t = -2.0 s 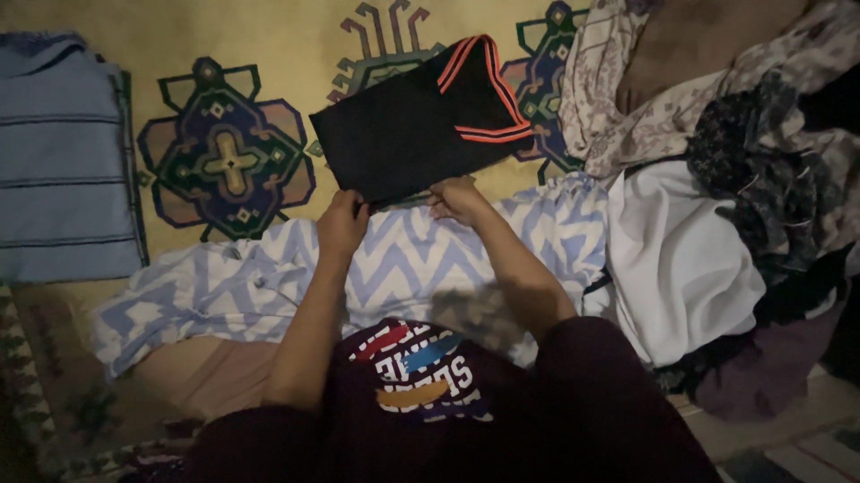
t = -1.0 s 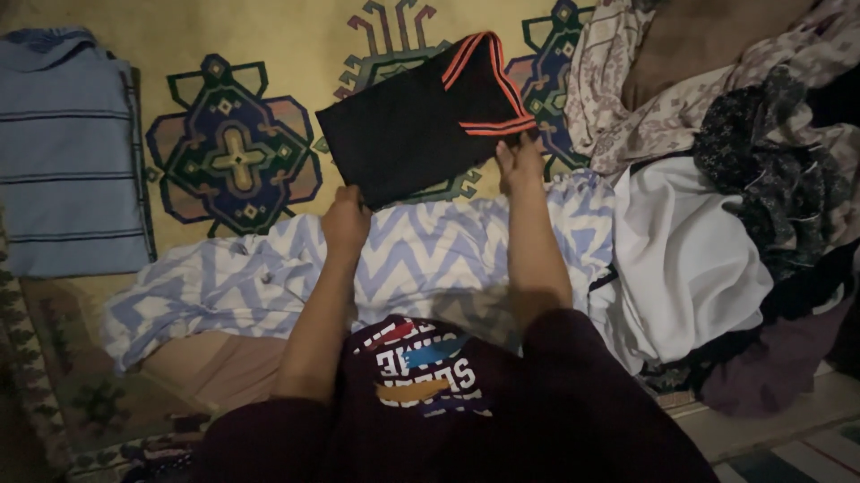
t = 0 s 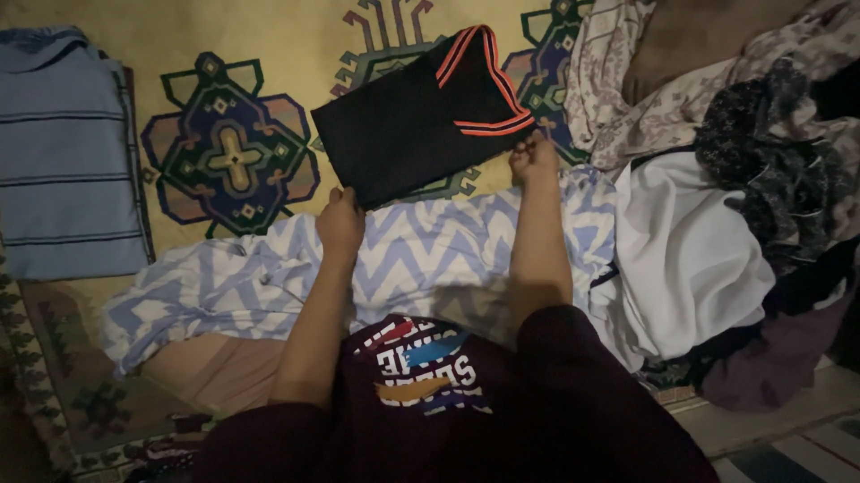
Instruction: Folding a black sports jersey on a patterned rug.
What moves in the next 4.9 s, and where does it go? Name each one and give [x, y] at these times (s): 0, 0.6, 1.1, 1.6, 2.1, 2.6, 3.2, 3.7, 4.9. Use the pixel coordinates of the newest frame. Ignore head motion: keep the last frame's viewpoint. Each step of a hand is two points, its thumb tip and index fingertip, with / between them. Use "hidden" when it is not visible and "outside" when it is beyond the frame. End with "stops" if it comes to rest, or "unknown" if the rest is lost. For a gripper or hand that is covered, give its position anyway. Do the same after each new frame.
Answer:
left hand: [358, 206]/[353, 199] [358, 208]/[356, 205] [371, 208]/[351, 212] [404, 199]/[394, 163] [405, 204]/[391, 168] [344, 107]/[329, 83] [341, 112]/[340, 98] [340, 114]/[332, 103] [396, 186]/[351, 128]
right hand: [532, 127]/[531, 138] [540, 132]/[534, 138] [533, 133]/[532, 149] [424, 167]/[422, 130] [492, 138]/[497, 106] [506, 20]/[510, 8] [492, 41]/[503, 27] [510, 58]/[508, 40] [415, 113]/[417, 70]

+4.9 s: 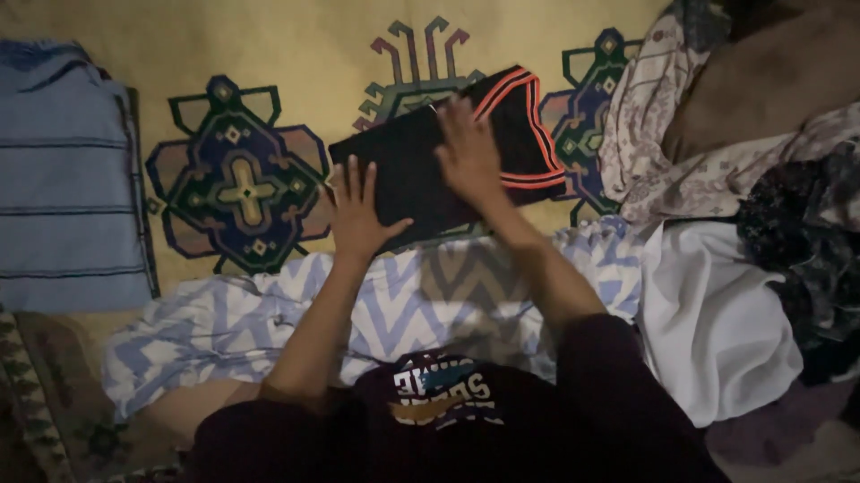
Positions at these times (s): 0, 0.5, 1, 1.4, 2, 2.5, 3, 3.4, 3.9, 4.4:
black sports jersey with orange trim: [445, 161] [445, 161] [441, 145] [437, 145] [430, 146] [430, 146] [431, 154] [428, 151] [422, 144] [418, 139]
left hand: [412, 221]/[368, 160] [414, 238]/[394, 181] [379, 226]/[370, 205] [373, 229]/[373, 217] [391, 222]/[367, 175] [385, 233]/[350, 177] [375, 233]/[376, 225] [376, 228]/[370, 223] [361, 231]/[362, 224] [354, 226]/[355, 211]
right hand: [437, 147]/[442, 105] [453, 165]/[447, 129] [518, 159]/[513, 160] [537, 161]/[531, 165] [459, 169]/[482, 131] [489, 153]/[512, 123] [442, 182]/[437, 151] [500, 180]/[509, 176] [497, 165]/[485, 174] [514, 149]/[511, 151]

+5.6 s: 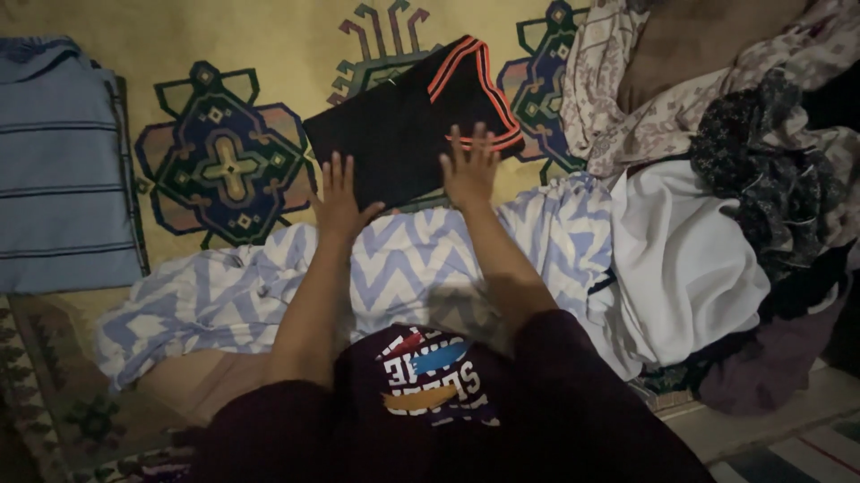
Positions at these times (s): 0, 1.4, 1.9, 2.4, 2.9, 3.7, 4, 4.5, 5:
black sports jersey with orange trim: [411, 129] [425, 144] [426, 149] [425, 152] [425, 152] [425, 152] [425, 152] [430, 155] [422, 153]
left hand: [384, 205]/[349, 156] [326, 129]/[319, 127] [334, 131]/[328, 132] [330, 129]/[319, 121] [374, 163]/[333, 122] [406, 209]/[372, 168] [407, 231]/[365, 183] [361, 206]/[348, 204] [367, 203]/[357, 193]
right hand: [438, 158]/[449, 124] [453, 124]/[469, 93] [435, 125]/[441, 90] [434, 126]/[446, 90] [452, 98]/[453, 65] [404, 179]/[400, 141] [478, 150]/[492, 116] [403, 221]/[395, 220] [411, 193]/[385, 226]

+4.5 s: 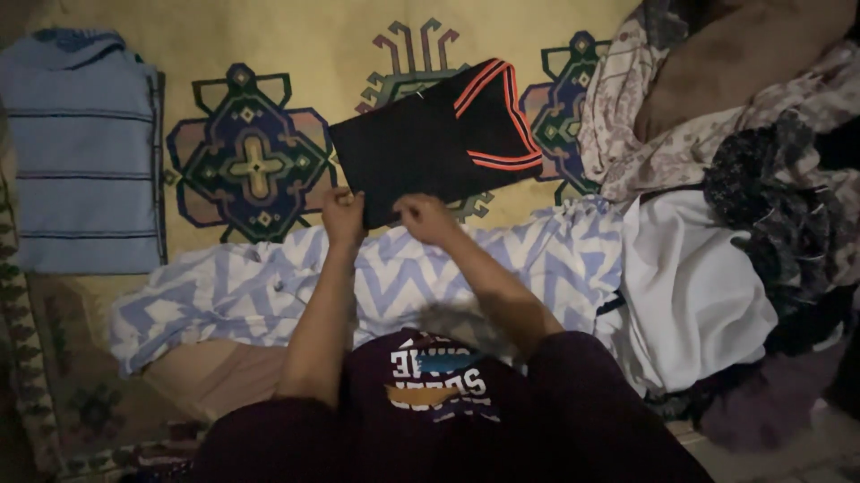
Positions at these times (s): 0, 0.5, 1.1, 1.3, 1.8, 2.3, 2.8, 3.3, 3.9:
left hand: [362, 190]/[350, 188] [369, 184]/[359, 175] [358, 211]/[347, 201] [356, 213]/[332, 198] [398, 229]/[388, 191] [397, 223]/[388, 189] [409, 205]/[382, 154] [412, 212]/[381, 153] [413, 211]/[383, 153]
right hand: [402, 204]/[395, 204] [412, 180]/[384, 211] [492, 164]/[482, 160] [518, 164]/[511, 165] [402, 201]/[398, 169] [478, 174]/[478, 143] [408, 190]/[397, 159] [463, 140]/[473, 113] [431, 131]/[425, 104]

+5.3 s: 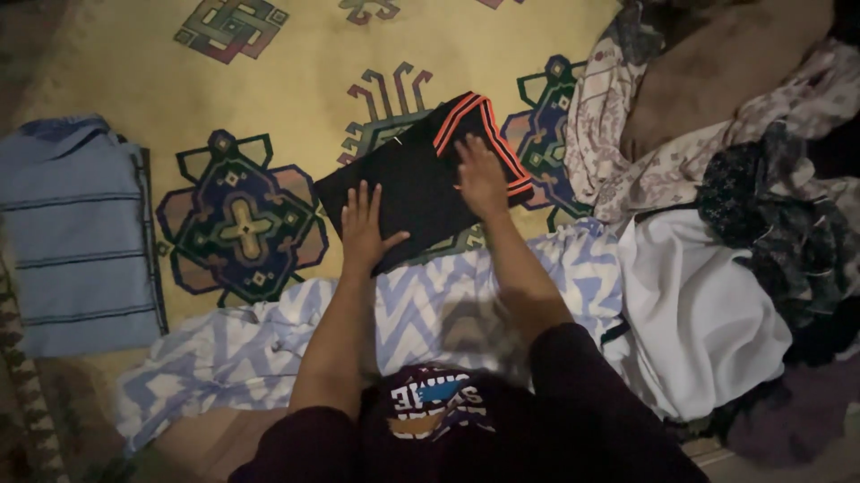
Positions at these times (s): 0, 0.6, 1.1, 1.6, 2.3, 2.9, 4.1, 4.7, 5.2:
black sports jersey with orange trim: [421, 186] [421, 186] [421, 186] [421, 186] [428, 186] [383, 216] [3, 209] [59, 219] [65, 197]
left hand: [409, 234]/[376, 183] [426, 249]/[393, 206] [421, 257]/[392, 209] [367, 232]/[354, 217] [386, 213]/[379, 200] [352, 237]/[342, 209] outside [80, 319]/[74, 336] [188, 447]/[160, 398]
right hand: [458, 168]/[453, 143] [405, 217]/[394, 187] [484, 171]/[486, 144] [428, 201]/[424, 173] [383, 264]/[372, 272] [419, 207]/[393, 191] outside [54, 146]/[33, 154] [154, 178]/[139, 182]

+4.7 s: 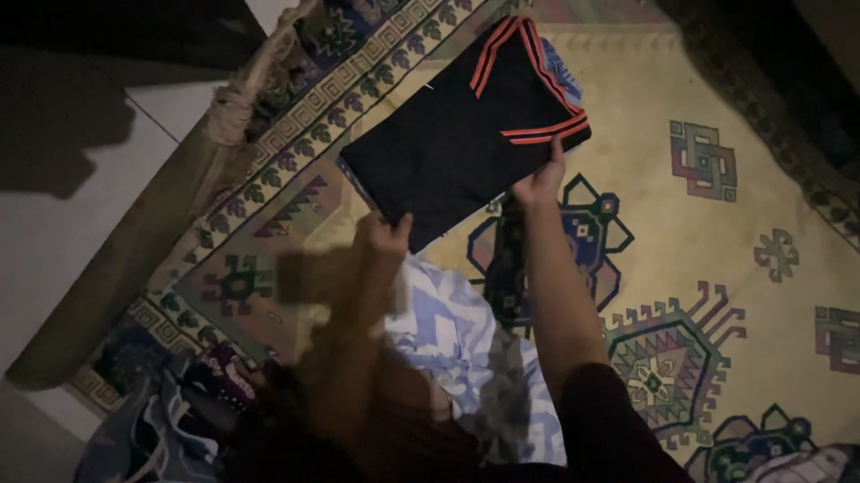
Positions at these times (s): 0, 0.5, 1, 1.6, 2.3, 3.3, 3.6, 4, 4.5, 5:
black sports jersey with orange trim: [461, 138] [477, 129] [477, 129] [477, 129] [477, 129] [477, 129] [477, 129] [477, 129] hidden hidden
left hand: [410, 219]/[377, 211] [421, 434]/[463, 387] [340, 437]/[311, 443] [370, 380]/[343, 374] [646, 444]/[655, 431] outside outside outside outside outside
right hand: [556, 130]/[530, 111] [570, 213]/[550, 197] [636, 335]/[624, 314] [659, 410]/[637, 384] [662, 457]/[653, 433] outside outside outside outside outside

